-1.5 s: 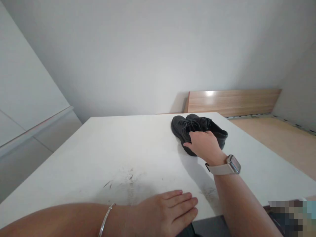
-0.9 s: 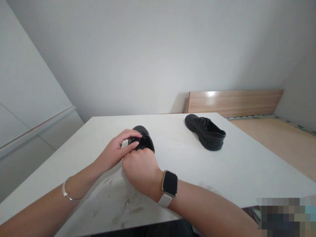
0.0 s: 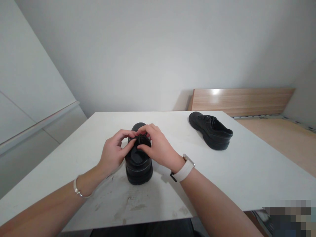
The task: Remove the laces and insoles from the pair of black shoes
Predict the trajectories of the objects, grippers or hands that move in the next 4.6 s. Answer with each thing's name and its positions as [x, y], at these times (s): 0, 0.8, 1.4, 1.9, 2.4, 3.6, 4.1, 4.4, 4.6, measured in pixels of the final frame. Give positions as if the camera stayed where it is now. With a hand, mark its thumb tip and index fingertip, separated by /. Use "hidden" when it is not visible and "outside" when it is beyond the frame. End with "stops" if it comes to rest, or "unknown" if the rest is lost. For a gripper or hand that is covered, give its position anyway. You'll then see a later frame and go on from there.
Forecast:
left hand: [135, 139]/[135, 136] [136, 140]/[140, 139] [128, 140]/[132, 140] [132, 139]/[131, 139] [133, 138]/[131, 140] [126, 136]/[131, 135] [127, 134]/[130, 135] [133, 137]/[132, 138] [131, 137]/[131, 137]
right hand: [140, 145]/[137, 135] [138, 140]/[133, 142] [140, 141]/[138, 142] [144, 135]/[148, 137] [145, 134]/[146, 136] [148, 130]/[146, 129] [150, 128]/[149, 133] [148, 133]/[147, 135] [150, 132]/[148, 134]

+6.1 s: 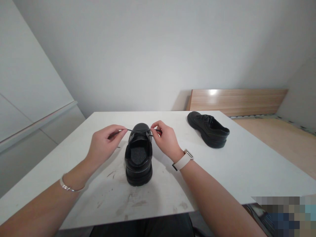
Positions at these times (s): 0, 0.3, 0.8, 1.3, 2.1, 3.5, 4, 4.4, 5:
black shoelace: [140, 133] [140, 134] [140, 132] [141, 138] [141, 136] [139, 137] [138, 135] [139, 135] [142, 140]
left hand: [126, 131]/[126, 132] [128, 133]/[127, 136] [127, 136]/[128, 138] [126, 137]/[129, 142] [135, 136]/[134, 136] [129, 134]/[127, 138] [121, 128]/[118, 129] [127, 137]/[124, 144] [117, 126]/[118, 140]
right hand: [151, 129]/[151, 130] [148, 126]/[155, 140] [149, 130]/[140, 121] [159, 123]/[152, 128] [150, 133]/[149, 135] [148, 130]/[150, 135] [152, 126]/[157, 129] [149, 134]/[156, 139] [163, 116]/[156, 136]

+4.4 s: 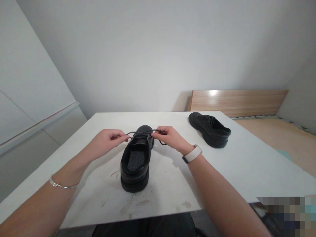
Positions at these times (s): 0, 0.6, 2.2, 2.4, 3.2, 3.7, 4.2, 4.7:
black shoelace: [142, 135] [145, 140] [135, 117] [136, 110] [94, 152] [100, 150] [89, 155] [89, 155]
left hand: [131, 137]/[127, 144] [121, 126]/[122, 140] [105, 119]/[105, 119] [94, 113]/[85, 115] [100, 112]/[95, 120] [103, 140]/[101, 143] [140, 160]/[144, 165] unknown
right hand: [152, 134]/[159, 139] [166, 116]/[159, 136] [165, 119]/[166, 121] [185, 110]/[185, 113] [113, 126]/[109, 124] [136, 150]/[136, 138] [136, 133]/[136, 135] [137, 134]/[136, 136]

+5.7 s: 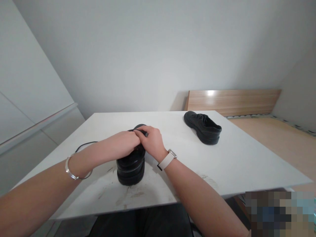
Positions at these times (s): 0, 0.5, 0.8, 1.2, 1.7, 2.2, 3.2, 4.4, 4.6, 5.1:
black leather shoe: [132, 159] [131, 156] [131, 155] [131, 156] [133, 154] [103, 110] [101, 123] [98, 122] stops
black leather shoe: [203, 127] [203, 127] [203, 127] [203, 127] [203, 127] [203, 127] [199, 124] [135, 151] stops
black shoelace: [201, 118] [201, 118] [201, 118] [201, 118] [201, 118] [201, 118] hidden [135, 133] stops
right hand: [135, 130]/[132, 133] [135, 129]/[134, 132] [135, 129]/[134, 132] [135, 129]/[134, 132] [136, 129]/[135, 134] [148, 124]/[144, 117] [198, 129]/[206, 125] [135, 138]/[134, 131] [138, 134]/[136, 133] [138, 135]/[135, 131]

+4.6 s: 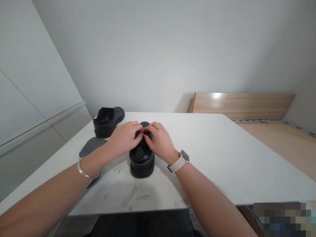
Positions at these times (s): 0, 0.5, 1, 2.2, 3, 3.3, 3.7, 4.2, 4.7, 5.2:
left hand: [140, 134]/[141, 136] [140, 131]/[141, 133] [140, 132]/[142, 132] [141, 134]/[143, 132] [128, 135]/[137, 134] [130, 128]/[133, 129] [138, 133]/[136, 134] [137, 133]/[135, 133] [141, 134]/[138, 133] [136, 127]/[133, 129]
right hand: [145, 135]/[142, 133] [145, 136]/[142, 131] [142, 137]/[140, 132] [145, 133]/[141, 134] [146, 132]/[146, 133] [147, 130]/[147, 133] [143, 131]/[147, 128] [143, 130]/[145, 126] [149, 127]/[149, 127] [147, 128]/[147, 128]

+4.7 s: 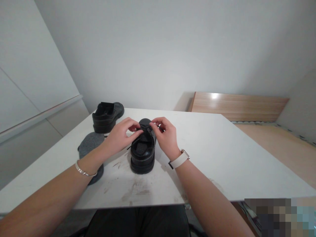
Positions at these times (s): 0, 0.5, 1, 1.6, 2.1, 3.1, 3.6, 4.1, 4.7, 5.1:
black shoelace: [145, 130] [143, 129] [143, 134] [143, 134] [145, 132] [147, 135] [145, 134] [146, 134] [155, 127] [155, 140]
left hand: [143, 131]/[140, 130] [138, 124]/[135, 125] [134, 121]/[135, 128] [138, 128]/[138, 129] [140, 129]/[136, 125] [135, 136]/[135, 147] [139, 128]/[141, 127] [141, 128]/[143, 125] [142, 127]/[143, 124] [141, 128]/[141, 127]
right hand: [151, 124]/[151, 124] [150, 124]/[149, 125] [153, 122]/[149, 122] [149, 128]/[149, 129] [155, 127]/[153, 128] [159, 119]/[153, 116] [154, 128]/[151, 127] [154, 127]/[153, 127] [172, 113]/[172, 110] [163, 116]/[161, 116]

